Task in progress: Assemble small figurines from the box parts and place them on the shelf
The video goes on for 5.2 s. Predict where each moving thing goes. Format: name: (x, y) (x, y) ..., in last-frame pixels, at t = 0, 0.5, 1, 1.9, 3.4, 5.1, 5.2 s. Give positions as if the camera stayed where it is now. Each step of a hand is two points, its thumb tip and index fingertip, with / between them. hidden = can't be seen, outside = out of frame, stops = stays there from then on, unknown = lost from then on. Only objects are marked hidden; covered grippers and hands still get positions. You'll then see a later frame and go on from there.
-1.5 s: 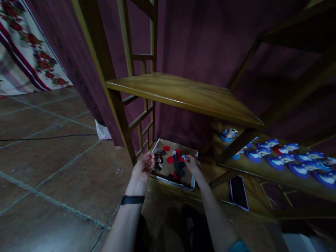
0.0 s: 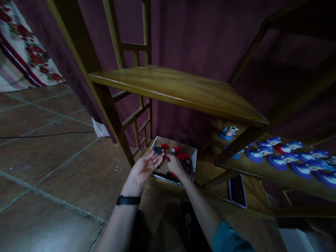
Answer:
black-haired doll figurine: hidden (162, 165) (170, 148) (172, 149) (171, 151) (170, 151) (168, 151)
round dark gray base: (157, 150) (146, 150) (157, 153) (166, 154) (165, 156) (167, 157) (168, 157)
left hand: (156, 154)/(159, 149) (144, 152)/(145, 147) (154, 154)/(155, 152) (165, 155)/(164, 154) stops
right hand: (166, 159)/(162, 156) (163, 168)/(160, 163) (168, 152)/(169, 147) (170, 152)/(172, 147) (169, 155)/(171, 150) unknown

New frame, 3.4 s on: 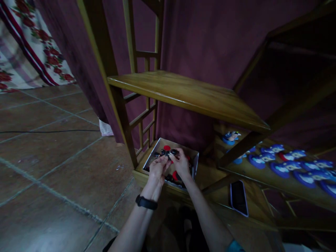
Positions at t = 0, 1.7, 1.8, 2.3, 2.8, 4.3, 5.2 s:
black-haired doll figurine: (173, 153) (172, 153) (170, 152) (174, 154) (173, 156) (178, 177) outside
round dark gray base: (167, 157) (169, 158) (170, 158) hidden hidden (179, 184) outside
left hand: (168, 158)/(167, 156) (169, 157)/(167, 156) (168, 158)/(166, 155) (174, 160)/(171, 156) (174, 160)/(170, 157) (184, 192)/(180, 177) unknown

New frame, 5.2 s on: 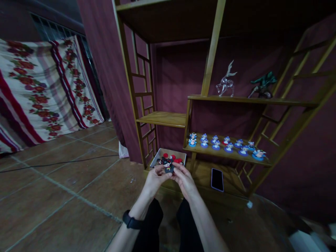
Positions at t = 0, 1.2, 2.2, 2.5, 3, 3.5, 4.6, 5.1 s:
black-haired doll figurine: (167, 166) (170, 172) (167, 173) (167, 173) (167, 169) (162, 119) (180, 114) (181, 114)
round dark gray base: (170, 170) (170, 176) (169, 176) (169, 176) (168, 174) (165, 124) (180, 118) (180, 119)
left hand: (172, 175)/(171, 167) (174, 178)/(172, 173) (172, 178)/(170, 175) (172, 177)/(169, 172) (171, 174)/(169, 170) (170, 125)/(168, 121) (184, 120)/(183, 118) (184, 120)/(184, 118)
right hand: (176, 170)/(174, 164) (176, 173)/(175, 171) (175, 174)/(174, 173) (173, 176)/(173, 173) (175, 173)/(174, 171) (178, 170)/(176, 168) stops

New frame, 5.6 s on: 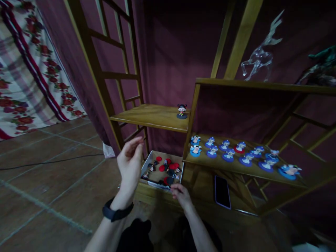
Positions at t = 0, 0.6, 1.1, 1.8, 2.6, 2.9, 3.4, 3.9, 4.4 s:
black-haired doll figurine: (177, 170) hidden hidden (171, 162) (170, 160) (169, 161) (168, 161) stops
left hand: (146, 147)/(142, 140) (149, 161)/(147, 159) (149, 160)/(149, 158) (170, 174)/(170, 170) (163, 163)/(162, 161) (163, 163)/(162, 161) (164, 163)/(163, 161) stops
right hand: (172, 190)/(172, 189) (175, 170)/(172, 169) (175, 170)/(172, 169) (172, 160)/(172, 159) (169, 162)/(170, 157) (167, 163)/(167, 159) (168, 164)/(167, 159) (168, 165)/(166, 161) (167, 165)/(165, 161)

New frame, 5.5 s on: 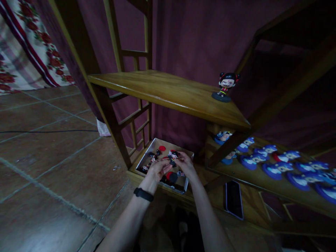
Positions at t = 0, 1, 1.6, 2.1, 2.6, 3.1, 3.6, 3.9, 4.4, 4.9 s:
black-haired doll figurine: (174, 155) (175, 156) (173, 155) (169, 153) (170, 152) (174, 153) (176, 149) stops
round dark gray base: (172, 163) (173, 163) (173, 160) (173, 157) stops
left hand: (170, 161)/(169, 159) (170, 161)/(169, 159) (172, 160)/(171, 155) (172, 158)/(171, 155) (173, 157)/(170, 154) (177, 158)/(175, 155) (177, 159)/(175, 151) (177, 159)/(175, 151) (179, 162)/(177, 153) (180, 164)/(177, 153)

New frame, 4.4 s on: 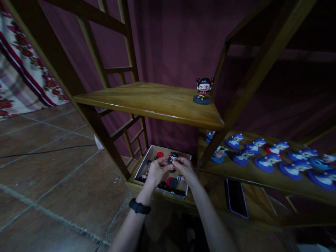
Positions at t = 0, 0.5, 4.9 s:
black-haired doll figurine: (174, 157) (172, 156) (203, 97)
round dark gray base: (171, 162) (170, 163) (202, 111)
left hand: (175, 166)/(172, 158) (175, 168)/(172, 158) (197, 84)/(191, 62)

